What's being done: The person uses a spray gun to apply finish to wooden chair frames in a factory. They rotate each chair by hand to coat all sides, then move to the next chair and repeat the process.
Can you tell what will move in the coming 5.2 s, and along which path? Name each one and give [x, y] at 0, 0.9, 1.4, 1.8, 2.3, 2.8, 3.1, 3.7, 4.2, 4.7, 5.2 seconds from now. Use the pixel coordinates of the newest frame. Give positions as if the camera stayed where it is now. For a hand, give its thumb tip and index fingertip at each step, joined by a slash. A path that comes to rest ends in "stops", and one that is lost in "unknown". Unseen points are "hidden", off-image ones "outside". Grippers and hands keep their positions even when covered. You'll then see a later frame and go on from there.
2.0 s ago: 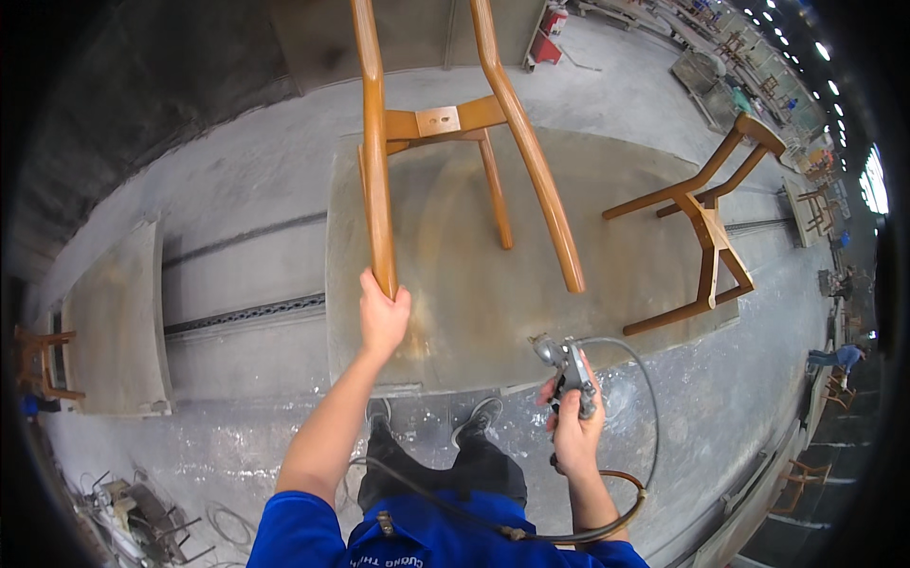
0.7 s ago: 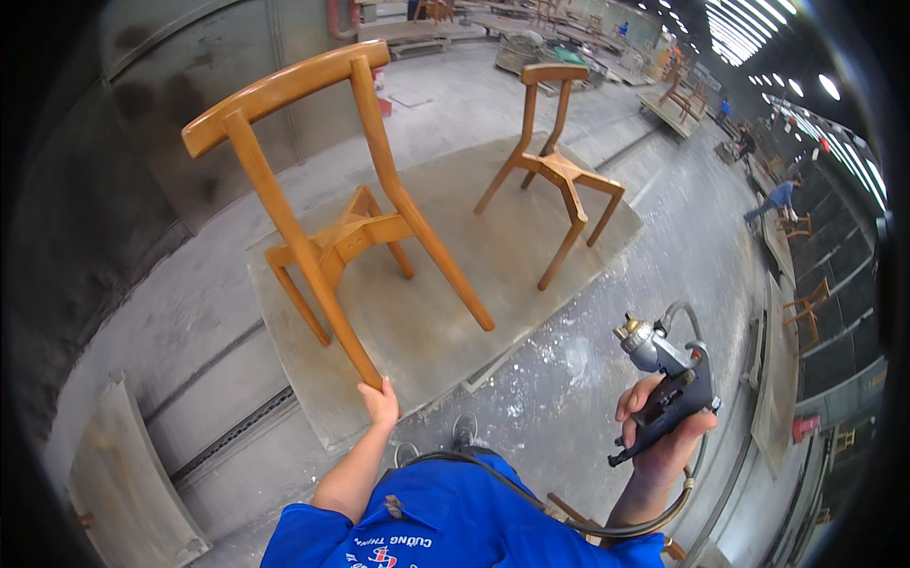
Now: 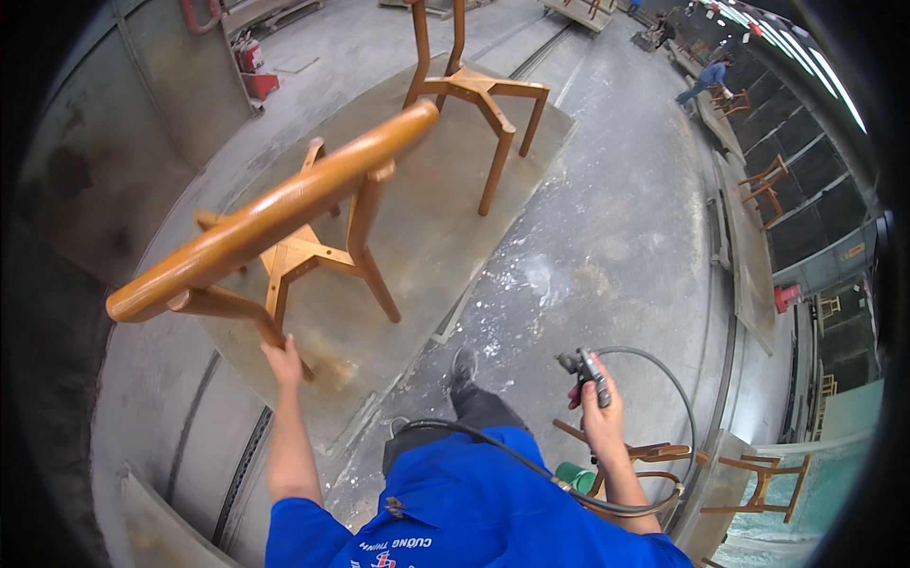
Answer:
wooden chair frame: [296, 253] [307, 185] [307, 185] [307, 185] [307, 185] [302, 186] [298, 207] [277, 211] stops
metal spray gun: [587, 373] [618, 177] [611, 243] [655, 171] [623, 185] [593, 167] [637, 164] [602, 220] [561, 227] [493, 312] [457, 369]
dark spray gun hose: [560, 484] [639, 219] [640, 332] [680, 254] [671, 261] [628, 285] [654, 306] [660, 315] [631, 343] [560, 416] [419, 489]
left hand: [285, 336]/[263, 333] [416, 389]/[411, 384] [382, 493]/[381, 488] [311, 471]/[302, 459] [79, 354]/[67, 316] [198, 200]/[202, 184] [293, 130]/[274, 97] [400, 372]/[391, 366] [484, 395]/[477, 404] [399, 419]/[403, 444] [354, 476]/[354, 495]
right hand: [585, 383]/[590, 357] [657, 179]/[606, 160] [640, 226]/[592, 237] [704, 172]/[643, 149] [660, 194]/[607, 175] [620, 163]/[583, 165] [669, 162]/[629, 173] [620, 210]/[585, 205] [583, 246]/[553, 213] [493, 342]/[490, 299] [457, 397]/[470, 360]

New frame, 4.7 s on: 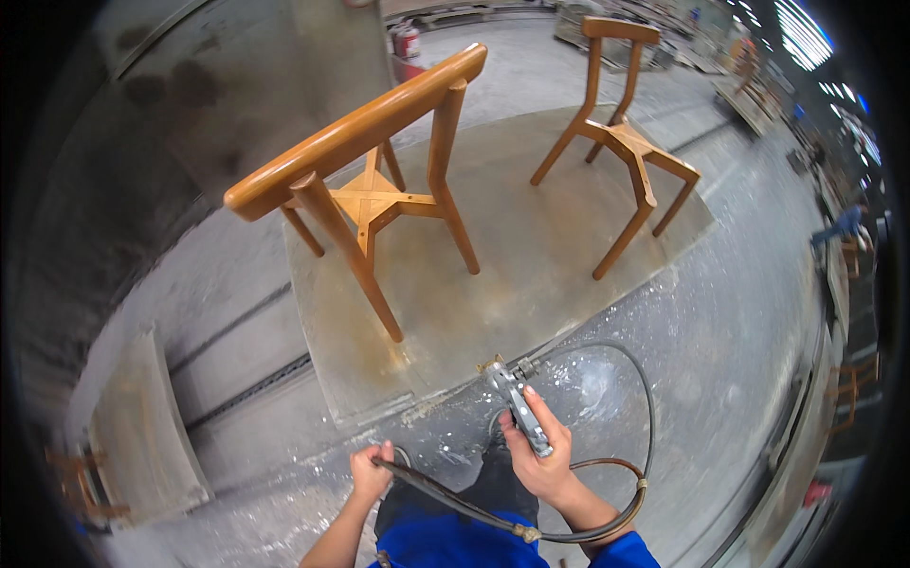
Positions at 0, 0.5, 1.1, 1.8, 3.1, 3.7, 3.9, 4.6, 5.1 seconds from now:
wooden chair frame: [370, 200] [370, 200] [370, 200] [370, 200] [370, 200] [370, 200] [370, 200] [384, 240] [397, 201]
metal spray gun: [518, 405] [457, 435] [454, 439] [468, 459] hidden hidden hidden hidden hidden
dark spray gun hose: [526, 532] [361, 511] [340, 493] [422, 558] hidden hidden hidden hidden hidden
left hand: [388, 443]/[378, 465] [323, 461]/[312, 476] [320, 461]/[319, 473] [340, 473]/[327, 485] outside [356, 396]/[379, 414] [326, 236]/[336, 242] [390, 260]/[405, 278] [367, 219]/[350, 217]
right hand: [500, 433]/[522, 391] [441, 460]/[474, 435] [434, 468]/[474, 438] [454, 483]/[484, 451] unknown

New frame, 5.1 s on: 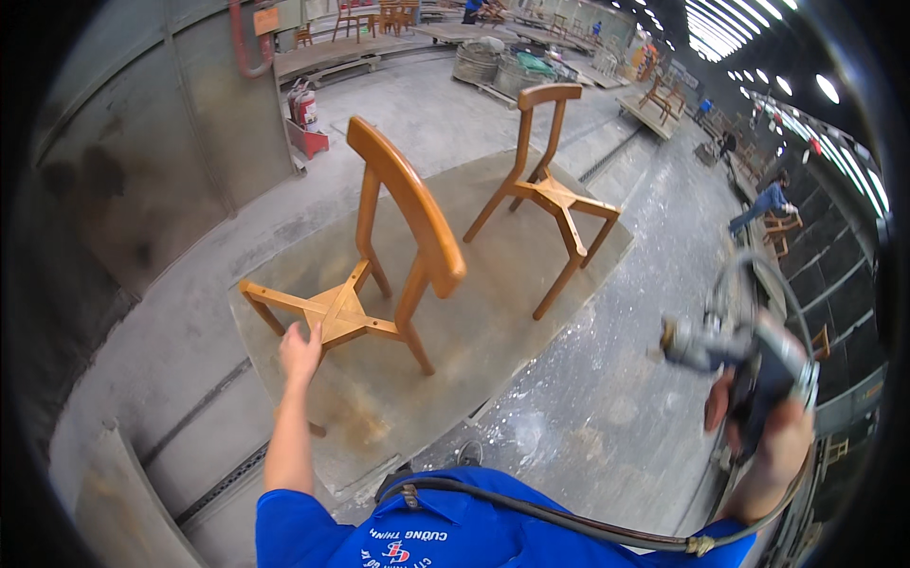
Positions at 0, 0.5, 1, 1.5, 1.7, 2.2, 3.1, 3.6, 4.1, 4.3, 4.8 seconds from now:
wooden chair frame: [341, 310] [338, 308] [337, 294] [338, 278] [335, 274] [322, 249] [334, 252] [338, 254] stops
metal spray gun: [742, 362] [711, 437] [654, 422] [580, 450] [567, 455] [526, 435] [474, 395] [492, 393] [479, 404] [491, 396] [493, 393]
dark spray gun hose: [654, 541] [656, 532] [612, 526] [552, 534] [544, 537] [448, 511] [410, 463] [427, 457] [415, 452] [428, 449] [420, 444]
left hand: [319, 332]/[301, 329] [319, 382]/[306, 398] [318, 356]/[300, 370] [287, 342]/[273, 348] [277, 343]/[258, 337] [309, 373]/[302, 377] [327, 381]/[320, 384] [333, 387]/[322, 387] [339, 390]/[327, 390] stops
right hand: [805, 406]/[746, 317] [737, 481]/[720, 403] [675, 453]/[659, 389] [580, 461]/[585, 432] [566, 468]/[576, 439] [548, 464]/[546, 412] [484, 422]/[492, 377] [494, 423]/[512, 381] [490, 428]/[496, 389] [502, 425]/[513, 386] [500, 422]/[518, 384]

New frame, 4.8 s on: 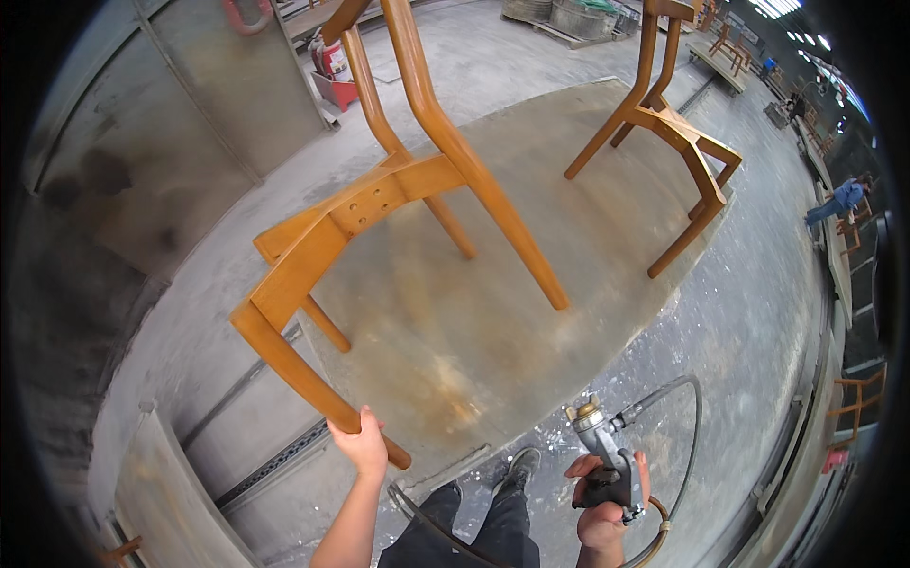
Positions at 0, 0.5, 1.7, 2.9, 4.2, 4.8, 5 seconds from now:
wooden chair frame: [370, 203] [367, 205] [384, 222] [463, 214] [505, 171] stops
metal spray gun: [606, 459] [469, 413] [420, 414] [602, 427] [741, 409] [693, 370] [718, 367]
dark spray gun hose: [462, 545] [474, 519] [472, 497] [577, 524] [759, 467] [713, 491] [731, 492]
left hand: [364, 409]/[345, 405] [356, 402]/[341, 403] [384, 425]/[372, 426] [443, 415]/[429, 414] [560, 520]/[555, 526] [566, 539]/[565, 549] [572, 547]/[569, 559]
right hand: [612, 523]/[648, 439] [474, 438]/[477, 395] [415, 435]/[416, 402] [599, 439]/[605, 416] [770, 409]/[724, 396] [702, 359]/[688, 376] [734, 356]/[707, 371]

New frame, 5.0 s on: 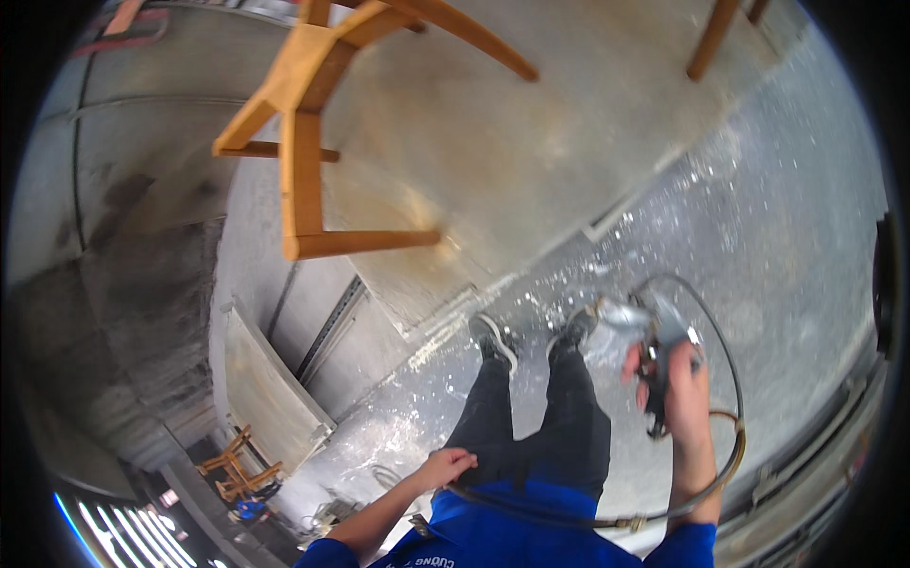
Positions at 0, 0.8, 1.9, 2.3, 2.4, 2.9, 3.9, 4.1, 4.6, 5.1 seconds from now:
wooden chair frame: [306, 68] [306, 68] [279, 108] [289, 104] [286, 103] [230, 95] [265, 76] [266, 78] [255, 61] [203, 58]
metal spray gun: [658, 338] [620, 508] outside [679, 482] [669, 497] hidden hidden hidden hidden hidden
dark spray gun hose: [619, 523] outside outside outside outside outside hidden hidden hidden outside
left hand: [474, 457]/[475, 467] [278, 197]/[320, 205] [312, 135]/[351, 143] [261, 224]/[264, 220] [265, 228]/[275, 226] [199, 192]/[235, 212] [201, 191]/[191, 217] [199, 193]/[193, 218] [185, 168]/[189, 183] [150, 162]/[134, 170]
right hand: [689, 339]/[646, 330] outside/[687, 454] unknown

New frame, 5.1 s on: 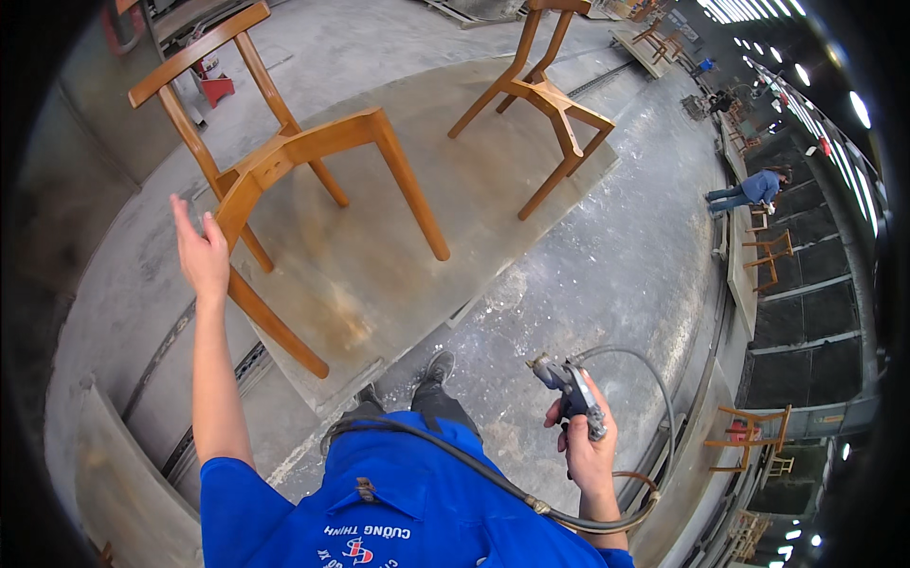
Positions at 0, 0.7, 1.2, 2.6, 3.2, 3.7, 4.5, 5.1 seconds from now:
wooden chair frame: [270, 163] [260, 146] [231, 166] [222, 161] [258, 142] [272, 138] [287, 139] [286, 126]
metal spray gun: [572, 392] [552, 328] [504, 201] [484, 191] [438, 276] [405, 282] [366, 300] [427, 251]
dark spray gun hose: [537, 506] [514, 465] [518, 280] [511, 250] [434, 359] [397, 372] [408, 376] [491, 298]
left hand: [210, 213]/[176, 205] [291, 321]/[279, 326] [273, 341]/[261, 345] [273, 334]/[262, 341] [290, 316]/[272, 316] [306, 315]/[288, 314] [322, 318]/[307, 317] [313, 295]/[302, 299]
right hand: [572, 414]/[582, 369] [573, 324]/[547, 330] [517, 197]/[495, 206] [495, 188]/[478, 190] [441, 280]/[441, 271] [412, 285]/[402, 283] [366, 313]/[366, 289] [457, 282]/[449, 233]

